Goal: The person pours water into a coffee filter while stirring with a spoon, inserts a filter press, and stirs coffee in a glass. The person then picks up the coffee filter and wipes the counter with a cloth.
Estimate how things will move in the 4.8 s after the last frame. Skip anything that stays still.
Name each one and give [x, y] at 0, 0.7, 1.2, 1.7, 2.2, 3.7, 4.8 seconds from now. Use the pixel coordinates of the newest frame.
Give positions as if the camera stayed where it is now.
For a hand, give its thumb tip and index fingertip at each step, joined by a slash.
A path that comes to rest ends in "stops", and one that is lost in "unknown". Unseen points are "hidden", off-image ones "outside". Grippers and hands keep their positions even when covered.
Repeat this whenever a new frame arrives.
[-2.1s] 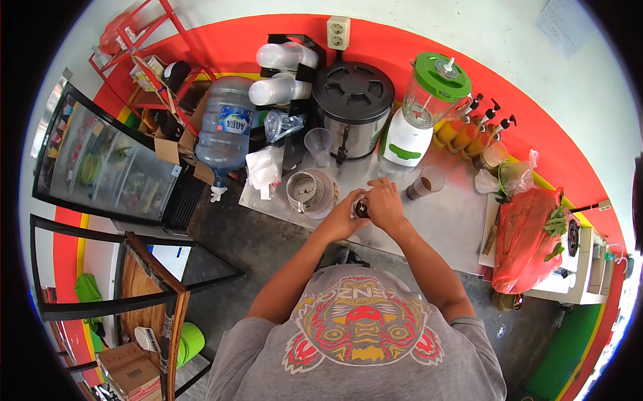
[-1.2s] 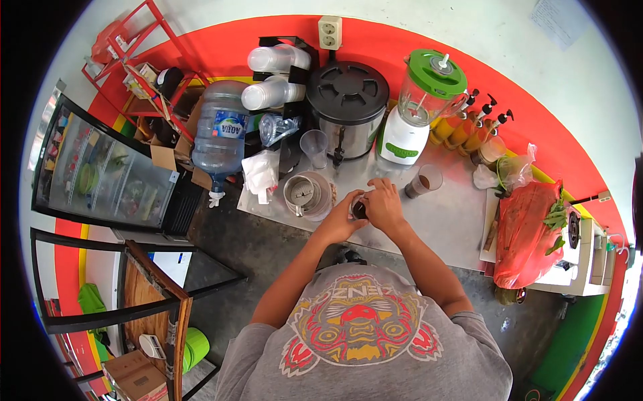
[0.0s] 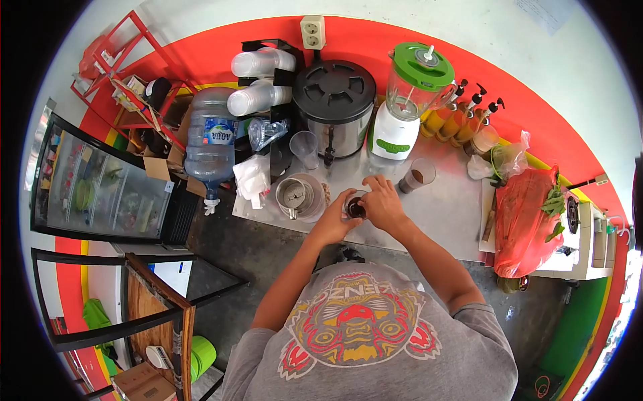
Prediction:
clear cup of coffee: [355, 207] [353, 207] [355, 207] [355, 207] [353, 206] [359, 210] [366, 174]
metal spoon: [360, 204] [357, 207] [359, 204] [358, 203] [358, 203] [380, 198] [407, 177]
left hand: [362, 222]/[354, 190] [362, 223]/[354, 190] [361, 223]/[354, 190] [363, 223]/[355, 191] [362, 222]/[355, 191] [367, 226]/[356, 189] [377, 189]/[362, 157]
right hand: [361, 206]/[362, 205] [361, 208]/[362, 204] [361, 206]/[363, 204] [361, 210]/[362, 208] [361, 206]/[362, 203] [390, 199]/[391, 197] [437, 183]/[426, 186]

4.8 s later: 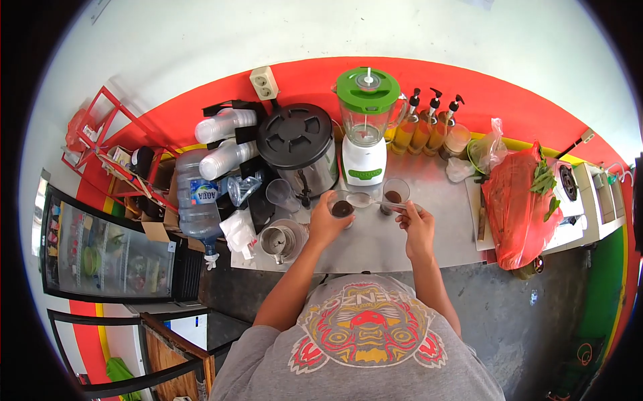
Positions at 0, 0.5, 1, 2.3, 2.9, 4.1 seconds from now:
clear cup of coffee: [342, 208] [328, 196] stops
clear cup of coffee: [394, 195] [394, 195] [394, 195] [379, 208] [346, 242] [344, 243]
metal spoon: [378, 203] [383, 217] [396, 220] [427, 221] [351, 240] [345, 237]
left hand: [353, 219]/[334, 192] [339, 203]/[314, 184] [341, 205]/[312, 182] [388, 222]/[381, 189] [357, 256]/[348, 224] [356, 257]/[341, 226]
right hand: [408, 200]/[398, 206] [413, 213]/[406, 219] [429, 218]/[422, 223] [458, 228]/[449, 230] [354, 244]/[352, 238] [347, 239]/[345, 237]

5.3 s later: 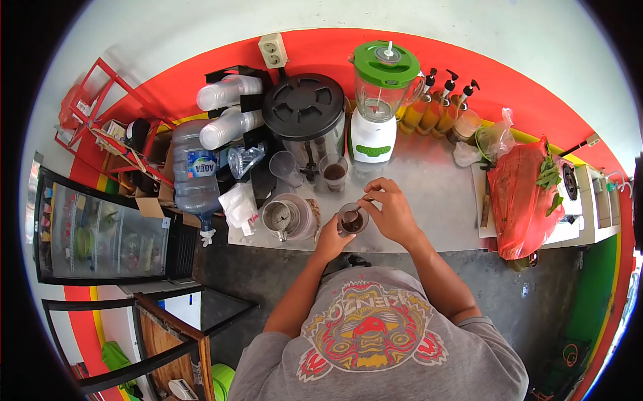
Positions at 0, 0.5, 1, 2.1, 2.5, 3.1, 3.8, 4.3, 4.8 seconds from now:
clear cup of coffee: [352, 220] [350, 220] [355, 209] [351, 158] stops
metal spoon: [358, 210] [354, 217] [362, 205] [357, 158] stops
left hand: [356, 235]/[348, 215] [350, 238]/[340, 214] [338, 232]/[335, 213] [335, 186]/[327, 156] [334, 188]/[323, 156] [267, 247]/[256, 226] [309, 231]/[272, 212] [310, 234]/[273, 212] [306, 241]/[274, 208]
right hand: [362, 206]/[365, 202] [354, 218]/[356, 207] [351, 225]/[362, 192] [345, 170]/[362, 143] [347, 172]/[364, 143] [316, 215]/[315, 185] [293, 242]/[290, 188] [295, 236]/[284, 194] [292, 243]/[284, 204]

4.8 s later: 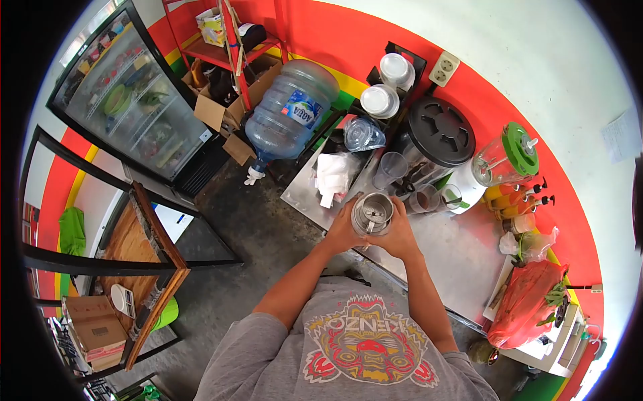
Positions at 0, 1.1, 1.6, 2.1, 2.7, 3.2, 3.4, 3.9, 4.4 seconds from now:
metal coffee filter on plastic jug: [373, 213] [373, 213] [373, 212] [373, 211] [369, 215] [313, 237] [290, 245] [300, 247] [371, 247]
brown patterned cloth: [380, 228] [380, 228] [380, 228] [380, 228] [380, 228] [367, 215] [357, 218] [371, 247] [465, 297]
left hand: [370, 243]/[360, 196] [374, 241]/[361, 198] [376, 240]/[363, 196] [376, 240]/[360, 206] [373, 245]/[357, 202] [328, 267]/[297, 225] [313, 272]/[278, 236] [320, 273]/[286, 240] [377, 277]/[364, 238]
right hand: [367, 239]/[381, 201] [361, 239]/[387, 198] [365, 239]/[403, 204] [367, 241]/[401, 208] [382, 250]/[397, 234] [342, 242]/[359, 202] [334, 240]/[347, 204] [386, 251]/[386, 246] [459, 303]/[473, 297]

